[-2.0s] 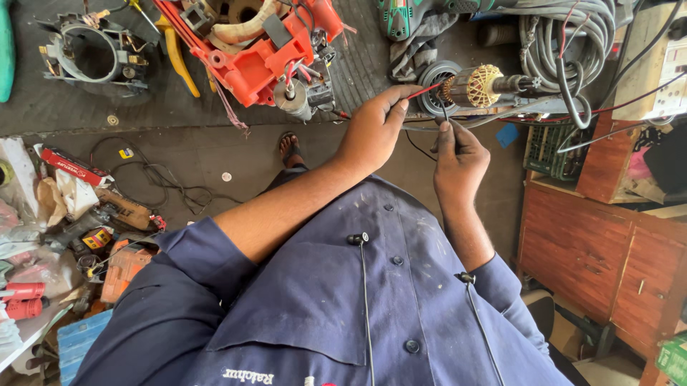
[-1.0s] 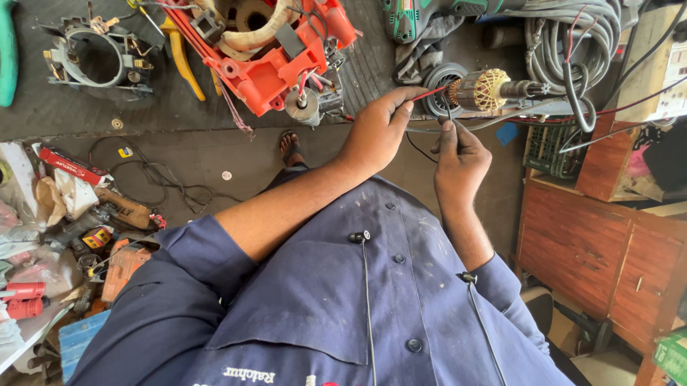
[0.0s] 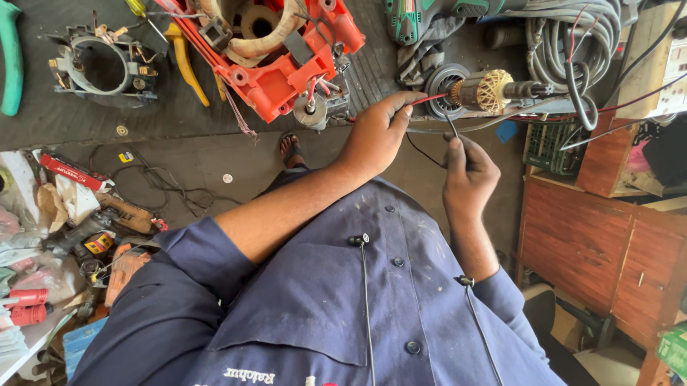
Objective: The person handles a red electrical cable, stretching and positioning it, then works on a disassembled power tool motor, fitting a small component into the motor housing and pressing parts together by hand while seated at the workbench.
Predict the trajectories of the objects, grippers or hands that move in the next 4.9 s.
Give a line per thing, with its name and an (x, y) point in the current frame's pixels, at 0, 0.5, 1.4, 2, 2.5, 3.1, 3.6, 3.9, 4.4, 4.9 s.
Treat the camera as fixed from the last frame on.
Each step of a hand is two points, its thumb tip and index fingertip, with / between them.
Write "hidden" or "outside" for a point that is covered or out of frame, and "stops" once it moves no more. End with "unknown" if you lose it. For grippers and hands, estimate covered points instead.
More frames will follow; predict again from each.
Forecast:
red and black test cable: (425, 100) (424, 99) (426, 82) (421, 97) (459, 123) (429, 143) (437, 158) (416, 195) (378, 202) (354, 214)
left hand: (411, 107)/(421, 96) (411, 106)/(421, 94) (415, 93)/(426, 78) (410, 106)/(420, 95) (448, 139)/(454, 145) (431, 168)/(437, 168) (456, 181)/(458, 173) (421, 187)/(421, 181) (381, 198)/(380, 194) (344, 213)/(348, 207)
right hand: (455, 140)/(450, 137) (481, 141)/(475, 135) (541, 128)/(528, 123) (539, 126)/(526, 122) (539, 125)/(525, 122) (521, 162)/(502, 160) (503, 193)/(505, 187) outside outside outside

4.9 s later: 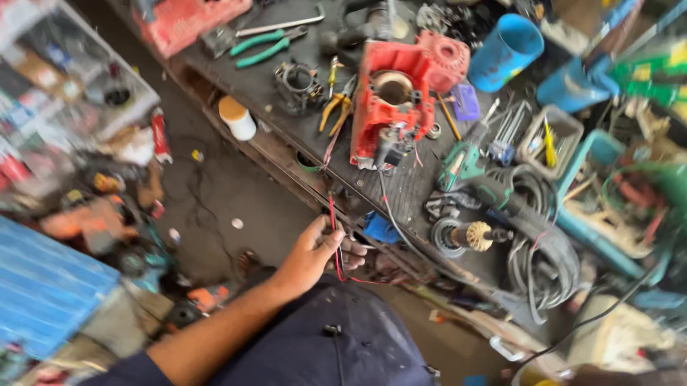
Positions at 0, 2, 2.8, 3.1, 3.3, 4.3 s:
red and black test cable: (338, 255) (67, 150) outside outside outside outside
grey brush holder ring: (298, 83) (298, 83) (298, 83) (298, 83) (298, 83) (296, 112)
left hand: (340, 235)/(344, 238) outside outside outside outside (253, 64)/(262, 21)
right hand: (634, 314)/(645, 315) (220, 140)/(229, 132) (73, 12)/outside (195, 64)/(213, 61) (272, 92)/(311, 55) (250, 93)/(359, 61)

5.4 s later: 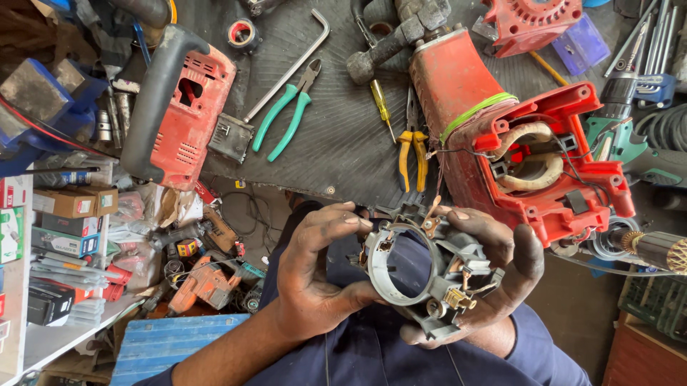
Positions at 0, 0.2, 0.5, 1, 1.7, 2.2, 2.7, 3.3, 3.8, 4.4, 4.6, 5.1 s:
grey brush holder ring: (423, 268) (425, 269) (414, 257) (408, 268) (403, 238) (391, 217) (399, 212) (379, 198) (395, 216) (370, 251) (364, 254) (352, 251)
small yellow screwdriver: (382, 107) (382, 107) (382, 107) (382, 107) (382, 107) (382, 107) (382, 107) (382, 107) (382, 107) (382, 107) (369, 116) (286, 248)
left hand: (384, 304)/(352, 222) (381, 303)/(349, 218) (391, 301)/(334, 238) (393, 317)/(372, 332) (381, 278)/(339, 245) (396, 282)/(365, 229) (402, 255)/(383, 221) (363, 227)/(351, 207) (350, 218)/(357, 207) (372, 116)/(373, 114) (347, 112)/(358, 106) (302, 263)/(320, 236)
right hand: (407, 339)/(536, 230) (406, 339)/(538, 232) (401, 321)/(521, 226) (403, 311)/(453, 241) (391, 279)/(485, 225) (368, 252)/(479, 227) (362, 237)/(440, 205) (365, 236)/(387, 177) (366, 241)/(383, 181) (343, 285)/(398, 205) (333, 296)/(378, 239) (315, 299)/(344, 236)

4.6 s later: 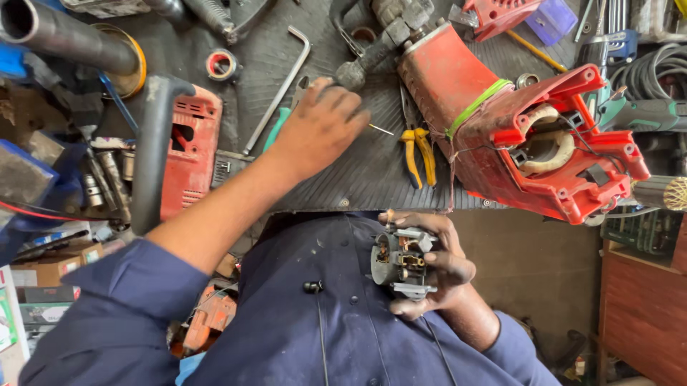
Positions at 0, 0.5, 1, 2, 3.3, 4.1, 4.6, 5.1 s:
grey brush holder ring: (401, 262) (385, 263) (404, 264) (426, 259) (426, 264) (423, 252) (437, 246) (438, 254)
small yellow screwdriver: (371, 125) (336, 283) (338, 265) hidden hidden hidden hidden hidden
left hand: (350, 126)/(359, 117) (356, 289)/(376, 263) (351, 297)/(347, 247) (399, 293)/(389, 296) (405, 291)/(394, 285) (428, 283)/(398, 266) (434, 280)/(401, 263) (437, 287)/(406, 268)
right hand: (392, 312)/(430, 252) (372, 318)/(391, 254) (379, 308)/(426, 262) (406, 290)/(447, 258) (423, 308)/(441, 265) (454, 312)/(433, 240) (469, 236)/(444, 209) (452, 254)/(453, 238)

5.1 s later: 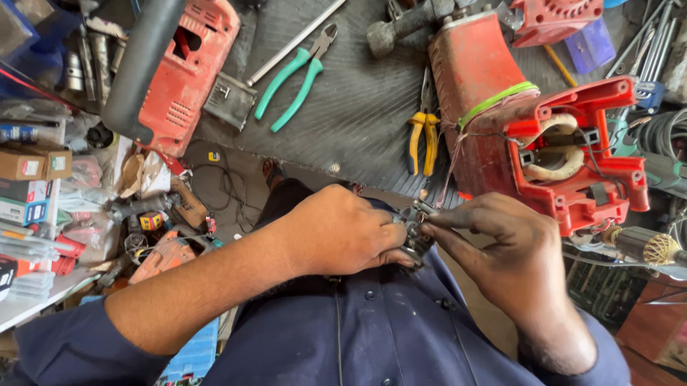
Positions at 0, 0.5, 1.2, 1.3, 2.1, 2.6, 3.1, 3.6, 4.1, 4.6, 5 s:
grey brush holder ring: (416, 232) (419, 236) (414, 239) (415, 239) (413, 231) (414, 240) (417, 245) (417, 258) (415, 262) (408, 265) (401, 249)
small yellow screwdriver: hidden hidden hidden hidden (376, 234) (363, 225) (380, 234) (377, 244) (374, 253) (371, 263) (348, 239)
left hand: (406, 265)/(380, 240) (407, 270)/(380, 244) (401, 273)/(376, 247) (398, 272)/(373, 248) (386, 242)/(390, 234) (375, 236)/(377, 231) (395, 251)/(400, 229) (396, 264)/(401, 247) (396, 267)/(398, 252) (376, 269)/(388, 254) (380, 254)/(381, 236)
right hand: (431, 235)/(437, 219) (436, 241)/(442, 226) (394, 289)/(424, 201) (392, 279)/(427, 204) (393, 267)/(419, 227) (389, 283)/(448, 234) (394, 287)/(453, 235) (394, 295)/(449, 245) (395, 303)/(444, 243) (390, 305)/(435, 250) (382, 295)/(431, 220)

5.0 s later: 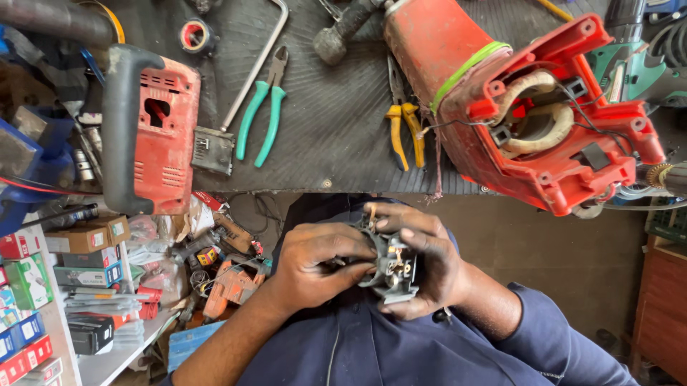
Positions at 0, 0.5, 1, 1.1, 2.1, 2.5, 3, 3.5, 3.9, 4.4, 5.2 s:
grey brush holder ring: (391, 264) (317, 243) (278, 282) (273, 285) (305, 257) (311, 252) (309, 255) (318, 256) (310, 262) (294, 271) (262, 287)
small yellow screwdriver: (337, 264) (290, 242) (248, 273) (244, 276) (283, 233) (271, 233) (297, 234) (286, 236) (280, 246) (260, 263) (252, 268)
left hand: (373, 271)/(368, 254) (299, 249)/(292, 233) (256, 291)/(259, 270) (254, 294)/(257, 275) (275, 254)/(275, 242) (277, 248)/(276, 239) (275, 242)/(274, 230) (276, 254)/(276, 241) (277, 266)/(272, 255) (260, 286)/(263, 264) (252, 287)/(270, 248)
right hand: (385, 311)/(406, 233) (326, 284)/(343, 202) (279, 321)/(293, 251) (277, 320)/(289, 253) (319, 269)/(320, 212) (324, 262)/(328, 207) (312, 264)/(324, 206) (320, 273)/(337, 213) (316, 280)/(334, 218) (299, 291)/(320, 227) (276, 306)/(296, 234)

